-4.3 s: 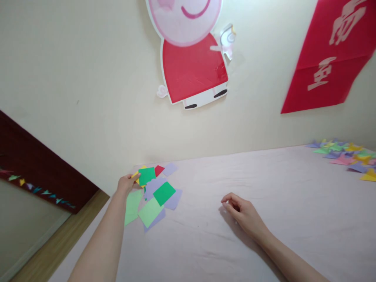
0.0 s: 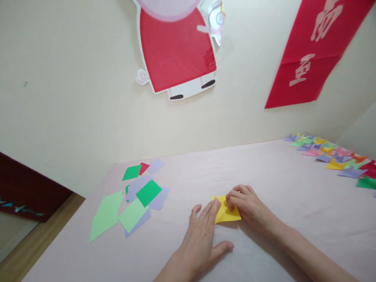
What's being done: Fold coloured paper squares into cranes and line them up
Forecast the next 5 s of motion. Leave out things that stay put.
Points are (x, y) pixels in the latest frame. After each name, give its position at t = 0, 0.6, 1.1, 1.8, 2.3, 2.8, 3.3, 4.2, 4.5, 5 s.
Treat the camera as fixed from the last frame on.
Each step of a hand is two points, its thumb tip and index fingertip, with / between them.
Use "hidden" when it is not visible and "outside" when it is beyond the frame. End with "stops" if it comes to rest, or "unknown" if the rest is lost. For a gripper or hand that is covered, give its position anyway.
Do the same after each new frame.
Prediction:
yellow paper square: (226, 210) (225, 207) (223, 201) (222, 202) (223, 203) (224, 203) (225, 204) (227, 206) (230, 210) (225, 204)
left hand: (229, 245)/(221, 203) (236, 243)/(223, 211) (225, 230)/(223, 206) (227, 229)/(225, 206) (230, 231)/(225, 206) (232, 232)/(226, 210) (222, 233)/(214, 213) (230, 236)/(222, 198) (242, 254)/(225, 208) (229, 241)/(224, 207)
right hand: (235, 204)/(231, 212) (239, 214)/(233, 219) (231, 197)/(233, 204) (231, 196)/(232, 202) (231, 195)/(232, 202) (227, 201)/(224, 198) (239, 205)/(229, 194) (238, 206)/(231, 210) (240, 210)/(235, 213) (229, 198)/(232, 202)

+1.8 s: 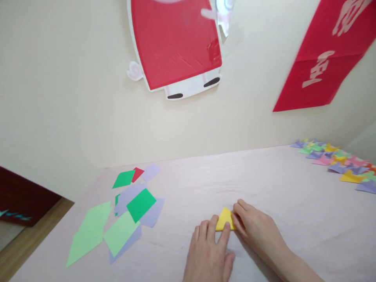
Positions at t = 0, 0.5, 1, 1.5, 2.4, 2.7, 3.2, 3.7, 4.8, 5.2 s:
yellow paper square: (226, 220) (226, 221) (228, 221) (229, 224) (232, 227) (235, 232) (229, 223) stops
left hand: (232, 255)/(229, 226) (236, 259)/(230, 226) (238, 262)/(231, 231) (227, 261)/(217, 235) (237, 268)/(228, 221) outside/(230, 230) (235, 273)/(228, 229) (248, 281)/(233, 232) stops
right hand: (236, 213)/(237, 222) (236, 213)/(237, 222) (232, 221)/(228, 217) (246, 226)/(234, 212) (245, 228)/(237, 234) (248, 234)/(243, 238) (234, 217)/(237, 222) (234, 214)/(233, 218) stops

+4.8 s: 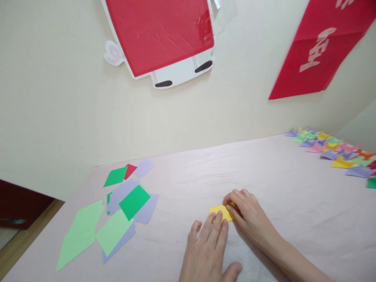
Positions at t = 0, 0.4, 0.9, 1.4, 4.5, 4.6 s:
left hand: (242, 266)/(228, 222) (243, 266)/(228, 221) (243, 264)/(226, 223) (234, 257)/(221, 225) unknown
right hand: (229, 203)/(226, 209) (229, 203)/(226, 208) (229, 204)/(224, 208) (225, 218)/(225, 210) (239, 226)/(221, 211) (235, 219)/(218, 209)

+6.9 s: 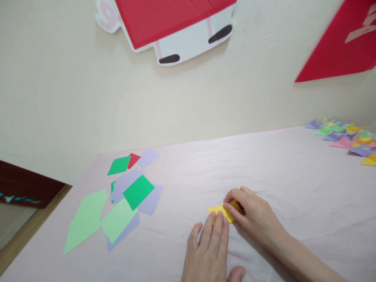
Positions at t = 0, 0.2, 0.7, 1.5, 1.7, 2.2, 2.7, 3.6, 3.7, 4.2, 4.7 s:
yellow paper square: (224, 213) (224, 214) (223, 214) (223, 213) (226, 212) (225, 214) (226, 216) (219, 182) (218, 182) (214, 175) (215, 175)
left hand: (241, 266)/(226, 221) (239, 265)/(227, 221) (241, 264)/(230, 221) (249, 267)/(231, 222) (250, 268)/(229, 224) (240, 263)/(221, 230) (212, 237)/(205, 211) (216, 179)/(213, 176) (216, 180)/(210, 177) (213, 184)/(212, 173) (217, 180)/(215, 180)
right hand: (229, 202)/(228, 207) (228, 202)/(228, 207) (229, 200)/(228, 205) (229, 199)/(228, 206) (229, 211)/(226, 208) (244, 219)/(226, 199) (248, 216)/(230, 200) (230, 175)/(228, 170) (227, 179)/(225, 168) (224, 180)/(220, 178) (225, 178)/(223, 181)

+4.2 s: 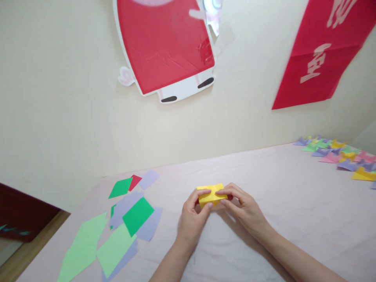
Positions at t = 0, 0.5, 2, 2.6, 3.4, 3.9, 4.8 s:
yellow paper square: (211, 195) (212, 195) (211, 199) (215, 195) (218, 200) (209, 211) (219, 207)
left hand: (211, 204)/(210, 193) (214, 200)/(213, 199) (217, 205)/(211, 193) (211, 200)/(211, 197) (208, 203)/(210, 201) (206, 200)/(203, 189) (217, 203)/(217, 196)
right hand: (221, 199)/(217, 198) (222, 197)/(219, 201) (219, 202)/(222, 205) (223, 201)/(223, 202) (227, 197)/(220, 202) (220, 202)/(214, 204) (221, 196)/(219, 201)

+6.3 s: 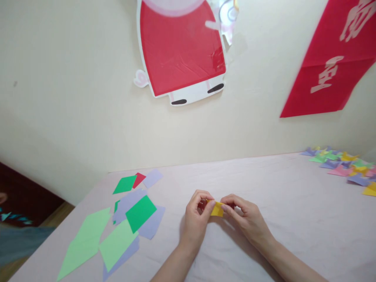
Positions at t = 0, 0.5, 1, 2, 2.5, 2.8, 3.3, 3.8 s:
left hand: (214, 201)/(214, 202) (214, 202)/(214, 203) (212, 201)/(212, 203) (216, 205)/(221, 208) (218, 205)/(217, 209) (217, 204)/(216, 210) (221, 205)/(219, 208) (223, 208)/(221, 213)

